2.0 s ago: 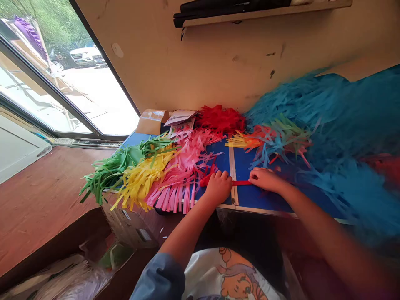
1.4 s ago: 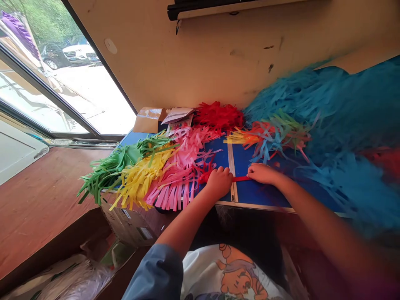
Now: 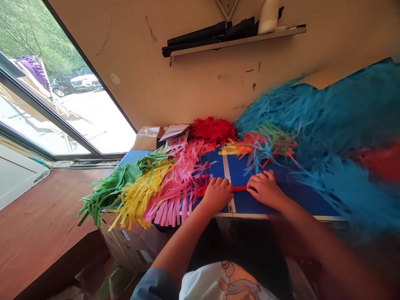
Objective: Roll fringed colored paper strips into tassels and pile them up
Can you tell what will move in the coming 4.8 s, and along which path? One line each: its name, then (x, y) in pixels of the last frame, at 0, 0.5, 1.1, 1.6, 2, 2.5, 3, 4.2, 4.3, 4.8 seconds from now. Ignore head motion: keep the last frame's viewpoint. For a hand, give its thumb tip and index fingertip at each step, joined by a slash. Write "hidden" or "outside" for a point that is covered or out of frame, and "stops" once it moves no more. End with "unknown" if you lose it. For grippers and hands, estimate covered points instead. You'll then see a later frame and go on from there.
left hand: (233, 194)/(229, 189) (234, 194)/(233, 192) (228, 192)/(227, 193) (228, 190)/(226, 191) (230, 188)/(232, 184) (259, 215)/(245, 190) (239, 207)/(226, 186) (237, 195)/(238, 194) (236, 195)/(237, 194) (231, 191)/(233, 190)
right hand: (249, 188)/(249, 191) (250, 190)/(251, 192) (250, 188)/(254, 192) (249, 186)/(254, 192) (256, 184)/(251, 178) (256, 181)/(251, 164) (247, 177)/(239, 171) (246, 193)/(246, 196) (245, 193)/(246, 195) (246, 189)/(247, 190)

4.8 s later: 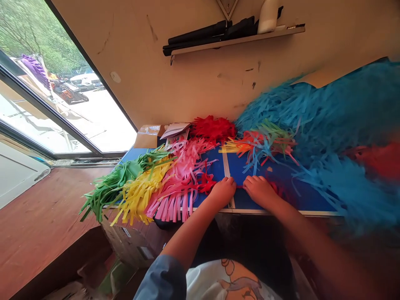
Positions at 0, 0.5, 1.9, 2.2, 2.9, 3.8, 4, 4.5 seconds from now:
red fringed paper strip: (239, 187) (238, 187) (242, 187) (240, 188) (239, 187) (232, 191) (232, 190) (255, 233)
left hand: (231, 188)/(232, 188) (223, 186)/(222, 187) (231, 187)/(229, 188) (224, 187)/(223, 188) (224, 189)/(218, 180) (225, 194)/(218, 182) (228, 194)/(219, 181) (256, 236)/(257, 232)
right hand: (245, 186)/(246, 188) (252, 184)/(253, 187) (253, 186)/(254, 189) (253, 184)/(254, 189) (215, 207)/(221, 185) (239, 191)/(235, 192) (241, 189)/(236, 190) (262, 247)/(251, 237)

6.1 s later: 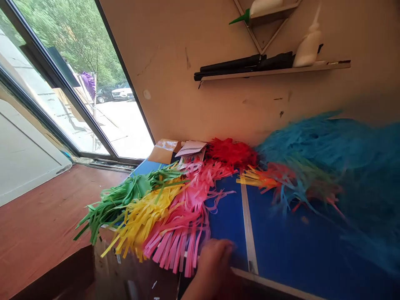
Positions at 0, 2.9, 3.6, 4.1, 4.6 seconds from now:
red fringed paper strip: hidden hidden hidden (248, 259) (249, 268)
left hand: (229, 243)/(235, 245) (235, 240)/(238, 237) (264, 230)/(267, 227) (251, 228)/(250, 221) (253, 228)/(254, 229)

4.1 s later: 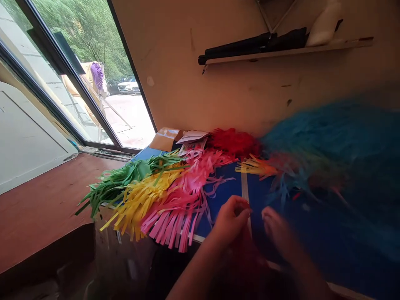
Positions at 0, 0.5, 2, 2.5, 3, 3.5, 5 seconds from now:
red fringed paper strip: (242, 242) (243, 250) (241, 258) (249, 251) (244, 255) (239, 253) hidden
left hand: (248, 213)/(247, 206) (249, 212)/(251, 213) (252, 219)/(251, 221) (256, 216)/(255, 213) (253, 217)/(256, 222) (251, 218)/(254, 221) (253, 222)/(253, 223)
right hand: (263, 217)/(265, 224) (254, 212)/(257, 212) (257, 217)/(253, 214) (262, 212)/(256, 208) (257, 216)/(255, 214) (255, 218)/(254, 217) (260, 215)/(257, 217)

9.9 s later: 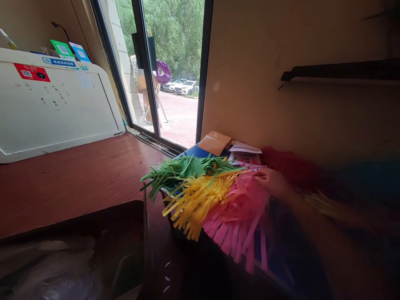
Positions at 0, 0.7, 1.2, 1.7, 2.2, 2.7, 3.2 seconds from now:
light pink fringed paper sheet: (249, 190) (270, 161) (313, 192) (376, 237) (339, 239) stops
left hand: outside (247, 183)/(244, 189) (235, 149)/(241, 149) outside outside outside/(338, 294) (329, 268)/(327, 259)
right hand: (255, 177)/(251, 178) (287, 137)/(284, 138) unknown

